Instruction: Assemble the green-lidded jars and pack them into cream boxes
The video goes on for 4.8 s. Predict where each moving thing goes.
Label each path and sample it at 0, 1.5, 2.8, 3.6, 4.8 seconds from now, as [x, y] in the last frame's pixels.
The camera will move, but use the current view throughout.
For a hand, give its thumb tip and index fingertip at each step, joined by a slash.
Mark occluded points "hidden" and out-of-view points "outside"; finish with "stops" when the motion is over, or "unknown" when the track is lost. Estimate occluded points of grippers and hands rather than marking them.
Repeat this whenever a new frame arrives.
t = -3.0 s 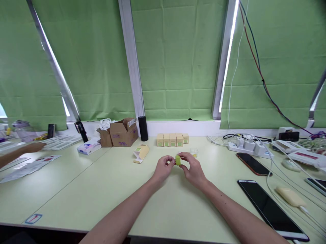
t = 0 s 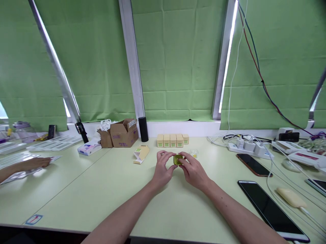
left hand: [175, 165]/[177, 156] [175, 164]/[176, 155] [178, 169]/[182, 157] [174, 164]/[170, 155] [174, 165]/[170, 155]
right hand: [183, 164]/[175, 161] [183, 164]/[175, 160] [182, 157]/[182, 165] [187, 159]/[184, 157] [186, 154]/[184, 155]

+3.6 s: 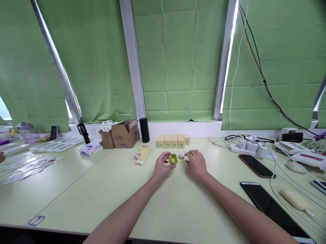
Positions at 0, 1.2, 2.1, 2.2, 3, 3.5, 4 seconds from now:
small white rounded insert: [181, 156] [185, 155] [187, 160] [186, 159] [182, 161] stops
left hand: [175, 165]/[171, 156] [176, 166]/[171, 156] [175, 167]/[173, 156] [175, 166]/[174, 156] [176, 168]/[176, 156] stops
right hand: [188, 160]/[185, 158] [187, 155]/[186, 156] [185, 164]/[187, 158] [185, 162]/[186, 157] [181, 161]/[179, 158] stops

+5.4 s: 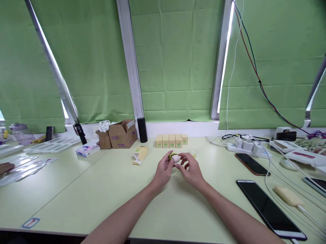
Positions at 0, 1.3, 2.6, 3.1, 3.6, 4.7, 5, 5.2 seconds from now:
left hand: [174, 159]/[173, 151] [177, 160]/[177, 155] [179, 161]/[178, 156] [179, 163]/[176, 154] [173, 161]/[171, 153] [175, 164]/[177, 154] [173, 160]/[172, 153] [172, 158]/[170, 153]
right hand: [176, 163]/[178, 157] [179, 164]/[172, 156] [178, 164]/[172, 159] [181, 165]/[176, 157] [179, 160]/[180, 155] [182, 156]/[179, 161] [192, 155]/[189, 152] [199, 158]/[196, 150]

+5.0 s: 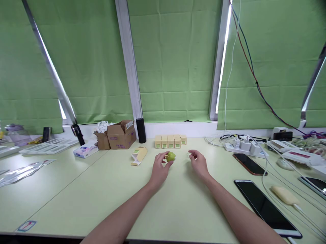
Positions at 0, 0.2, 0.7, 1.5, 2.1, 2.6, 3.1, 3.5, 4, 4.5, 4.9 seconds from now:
green jar lid with loop: [171, 157] [169, 156] [169, 156] [165, 154] [168, 156] [171, 159] [172, 160] [174, 160] [174, 158] [175, 158] [180, 155]
clear jar with yellow label: [192, 155] [192, 155] [188, 157] [179, 162] [177, 163] [175, 163] [174, 165] [175, 165] [175, 162] [175, 162] [181, 159]
left hand: [171, 161]/[170, 153] [171, 158]/[169, 154] [171, 157]/[169, 154] [166, 153]/[167, 156] [169, 156]/[170, 159] [172, 158]/[173, 160] [173, 160]/[174, 161] [173, 159]/[172, 157] [175, 163]/[172, 156] [174, 162]/[172, 156] [172, 160]/[171, 156]
right hand: [191, 155]/[188, 153] [198, 158]/[195, 151] [191, 159]/[189, 159] [180, 162]/[182, 153] [177, 161]/[179, 155] [177, 162]/[179, 155] [175, 168]/[177, 157] [175, 168]/[177, 156] [176, 162]/[177, 154] [176, 162]/[177, 155] [184, 156]/[181, 153]

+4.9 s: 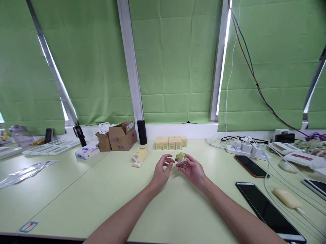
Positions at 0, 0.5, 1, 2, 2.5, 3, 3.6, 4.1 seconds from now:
green jar lid with loop: [180, 157] [179, 157] [178, 161] [177, 167] [177, 167] [177, 167] hidden hidden
clear jar with yellow label: [181, 161] [180, 161] [180, 163] [177, 171] stops
cream box with open flaps: [140, 157] [140, 157] [140, 157] [144, 152] [179, 151] [183, 149] [175, 162] [175, 160]
left hand: [173, 161]/[172, 157] [173, 162]/[172, 159] [163, 159]/[163, 155] [144, 155]/[140, 149] [170, 159]/[173, 150] [174, 159]/[174, 147] [172, 162]/[174, 158] [172, 162]/[173, 155]
right hand: [185, 158]/[182, 155] [183, 159]/[184, 153] [178, 165]/[180, 154] [180, 174]/[177, 160] [178, 159]/[178, 154] [183, 157]/[184, 149] [187, 161]/[185, 147] [187, 161]/[183, 149]

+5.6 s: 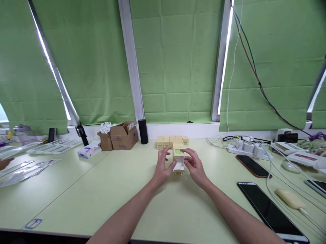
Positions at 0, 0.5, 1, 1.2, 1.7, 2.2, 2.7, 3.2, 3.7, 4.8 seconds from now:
left hand: [175, 161]/[171, 149] [177, 162]/[175, 152] [177, 161]/[174, 154] [177, 162]/[174, 155] [177, 163]/[175, 157] [177, 162]/[177, 151] [180, 166]/[176, 150] [176, 161]/[173, 152] stops

